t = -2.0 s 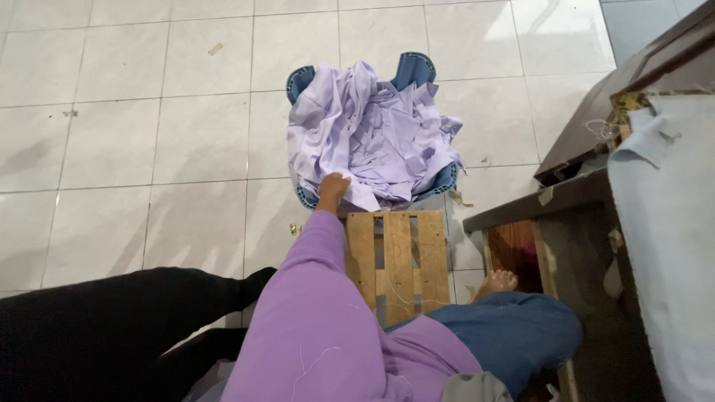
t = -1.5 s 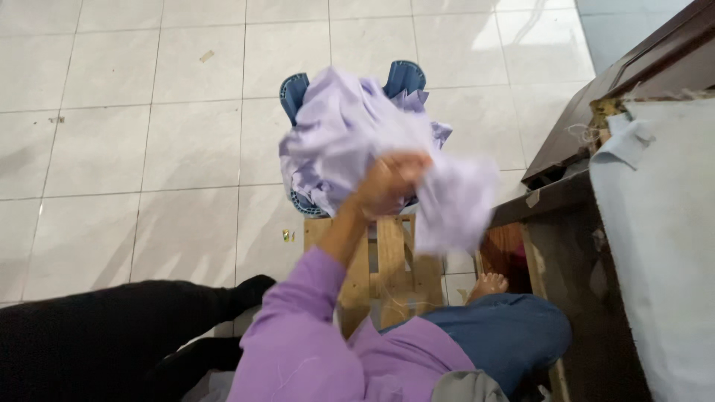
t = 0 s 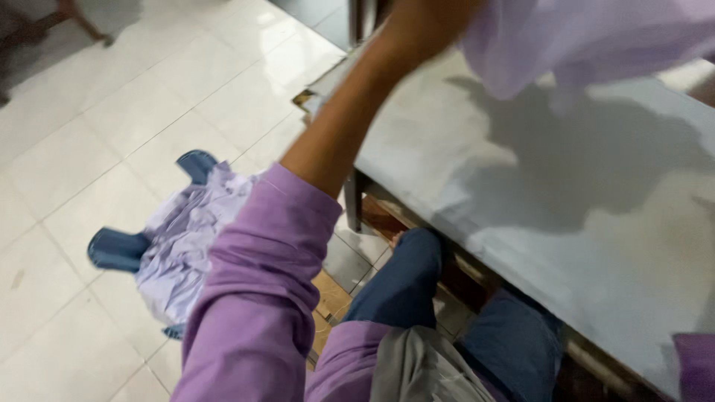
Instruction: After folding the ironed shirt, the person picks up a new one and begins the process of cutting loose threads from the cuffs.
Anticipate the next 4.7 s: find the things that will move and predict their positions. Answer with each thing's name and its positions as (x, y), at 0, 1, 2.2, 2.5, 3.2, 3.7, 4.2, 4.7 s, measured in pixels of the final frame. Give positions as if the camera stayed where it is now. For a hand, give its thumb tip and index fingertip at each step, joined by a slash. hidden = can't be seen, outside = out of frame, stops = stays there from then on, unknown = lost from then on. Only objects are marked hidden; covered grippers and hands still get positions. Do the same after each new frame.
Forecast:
lavender long-sleeved shirt: hidden (501, 85) outside outside (467, 49) (459, 52) (476, 60) (453, 50)
black thread snips: hidden (648, 228) hidden hidden (686, 238) (663, 235) outside (548, 241)

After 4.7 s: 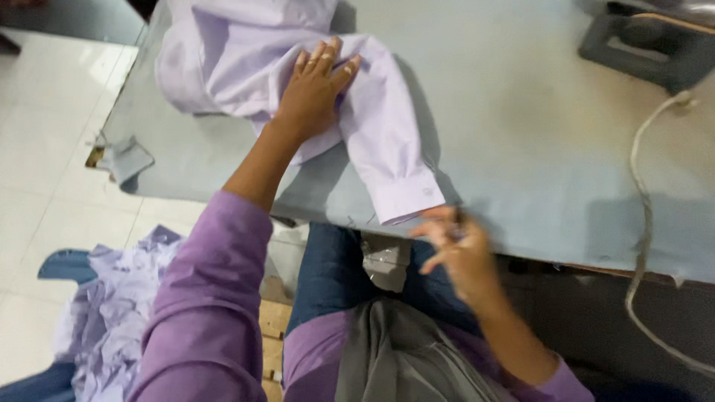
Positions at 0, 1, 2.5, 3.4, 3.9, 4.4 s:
lavender long-sleeved shirt: (285, 67) (307, 109) (325, 114) (321, 125) (320, 124) (324, 117)
black thread snips: (457, 227) (440, 208) (422, 227) (421, 242) (421, 263) (436, 213)
left hand: (331, 97)/(356, 66) (373, 215)/(379, 211) (381, 236)/(381, 224) (386, 244)/(394, 252) (393, 243)/(397, 255) (391, 249)/(395, 255)
right hand: (428, 227)/(426, 223) (418, 227)/(411, 231) (415, 245)/(424, 224) (409, 247)/(415, 239) (399, 271)/(407, 273) (406, 223)/(404, 207)

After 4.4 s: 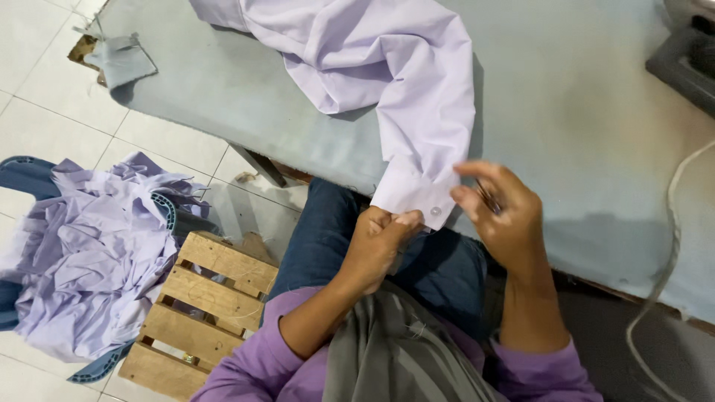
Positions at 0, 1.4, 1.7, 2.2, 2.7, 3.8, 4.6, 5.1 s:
lavender long-sleeved shirt: (378, 61) (376, 63) (374, 61) (373, 61) (366, 60) (363, 53) outside (364, 26)
black thread snips: (488, 198) (464, 210) (462, 210) (473, 206) (459, 252) (464, 212) (494, 234) (491, 192)
left hand: (415, 227)/(417, 234) (425, 199)/(429, 198) (427, 197)/(431, 199) (432, 213)/(432, 223) (429, 197)/(428, 189) (438, 201)/(442, 209) (346, 101)/(339, 79) (437, 211)/(446, 162)
right hand: (450, 201)/(452, 183) (443, 218)/(463, 216) (445, 217)/(465, 215) (445, 217)/(463, 202) (431, 265)/(424, 255) (450, 190)/(452, 194) (453, 235)/(444, 242) (453, 188)/(452, 177)

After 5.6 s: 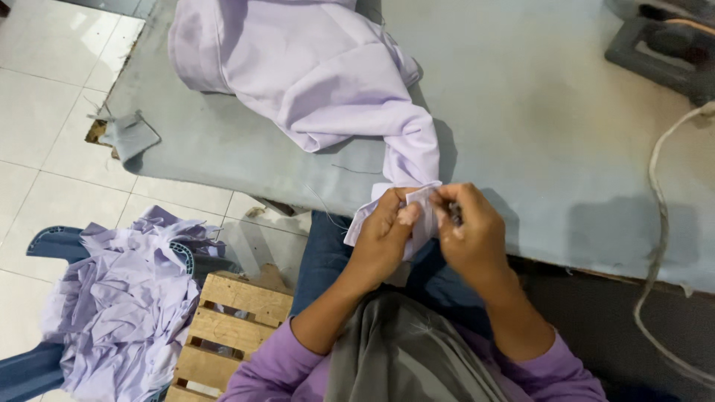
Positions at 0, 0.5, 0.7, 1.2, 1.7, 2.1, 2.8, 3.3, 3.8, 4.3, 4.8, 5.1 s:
lavender long-sleeved shirt: (324, 78) (328, 78) (326, 75) (322, 77) (320, 76) (319, 78) (325, 74) (324, 78) (321, 78) (323, 74) (320, 74) (297, 40)
black thread snips: (454, 211) (473, 206) (450, 207) (448, 205) (465, 201) (462, 239) (455, 198) (460, 214) (473, 217) (458, 213) (481, 210) (480, 268)
left hand: (413, 211)/(424, 199) (409, 203)/(418, 194) (417, 208)/(425, 199) (410, 198)/(419, 191) (408, 209)/(415, 200) (413, 207)/(416, 195) (412, 209)/(420, 197) (430, 219)/(432, 201) (415, 208)/(420, 197) (425, 221)/(429, 211) (427, 214)/(429, 204) (356, 72)/(377, 69)
right hand: (435, 210)/(436, 206) (466, 217)/(466, 190) (448, 214)/(445, 193) (449, 214)/(446, 193) (445, 211)/(454, 181) (434, 252)/(433, 249) (450, 206)/(448, 182) (443, 211)/(446, 201) (461, 233)/(463, 203) (459, 225)/(456, 204) (454, 207)/(446, 209) (457, 278)/(452, 283)

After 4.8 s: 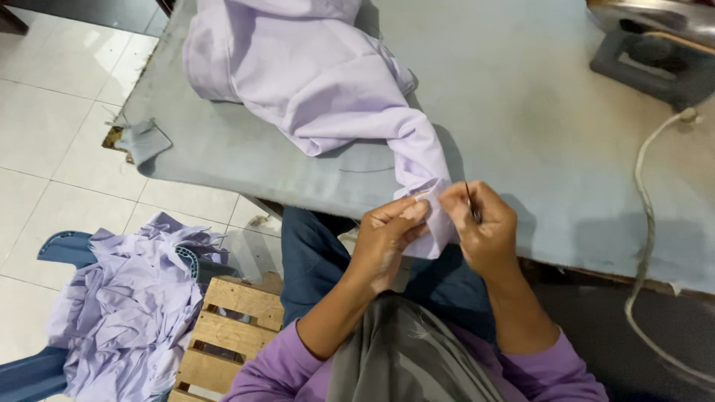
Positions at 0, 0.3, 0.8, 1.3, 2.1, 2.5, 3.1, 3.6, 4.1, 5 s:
lavender long-sleeved shirt: (322, 83) (301, 50) (306, 55) (309, 56) (305, 58) (304, 57) (306, 56) (305, 59) (305, 57) (306, 51)
black thread snips: (473, 207) (472, 259) (507, 188) (463, 158) (456, 159) (457, 156) (446, 169) (452, 161) (440, 149) (482, 180)
left hand: (423, 213)/(425, 204) (354, 78)/(374, 76) (422, 141)/(425, 139) (433, 154)/(433, 145) (422, 157)/(428, 154) (430, 162)/(433, 155) (419, 160)/(423, 152) (406, 155)/(410, 148) (418, 164)/(419, 157) (410, 168)/(415, 157)
right hand: (447, 204)/(440, 206) (450, 269)/(446, 274) (483, 189)/(479, 186) (447, 149)/(449, 149) (446, 166)/(454, 165) (455, 156)/(454, 164) (429, 163)/(437, 158) (447, 167)/(445, 141) (440, 162)/(435, 139) (454, 179)/(458, 190)

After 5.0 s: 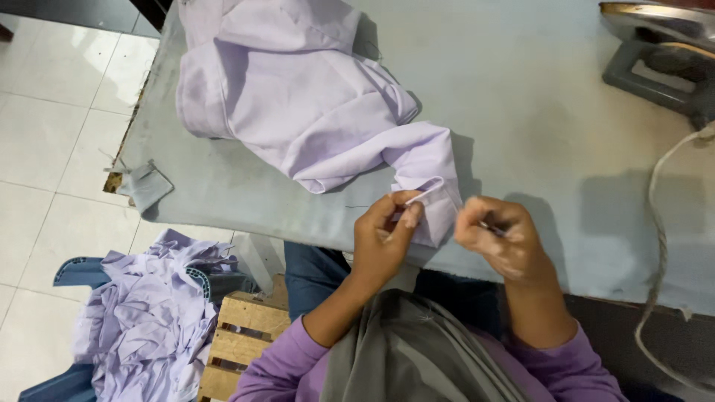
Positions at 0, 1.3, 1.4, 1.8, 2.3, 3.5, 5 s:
lavender long-sleeved shirt: (304, 100) (302, 108) (303, 109) (307, 109) (306, 109) (308, 111) (305, 115)
black thread snips: (492, 228) (487, 215) (461, 236) (498, 205) (499, 206) (467, 221) (447, 223)
left hand: (417, 215)/(421, 203) (402, 226)/(406, 212) (403, 225)/(419, 209) (421, 216)/(421, 198) (366, 232)/(338, 201) (397, 220)/(392, 213) (409, 234)/(395, 211)
right hand: (463, 226)/(467, 236) (455, 219)/(449, 219) (427, 247)/(442, 218) (465, 208)/(462, 212) (465, 200)/(469, 208) (437, 218)/(435, 218) (423, 236)/(428, 224)

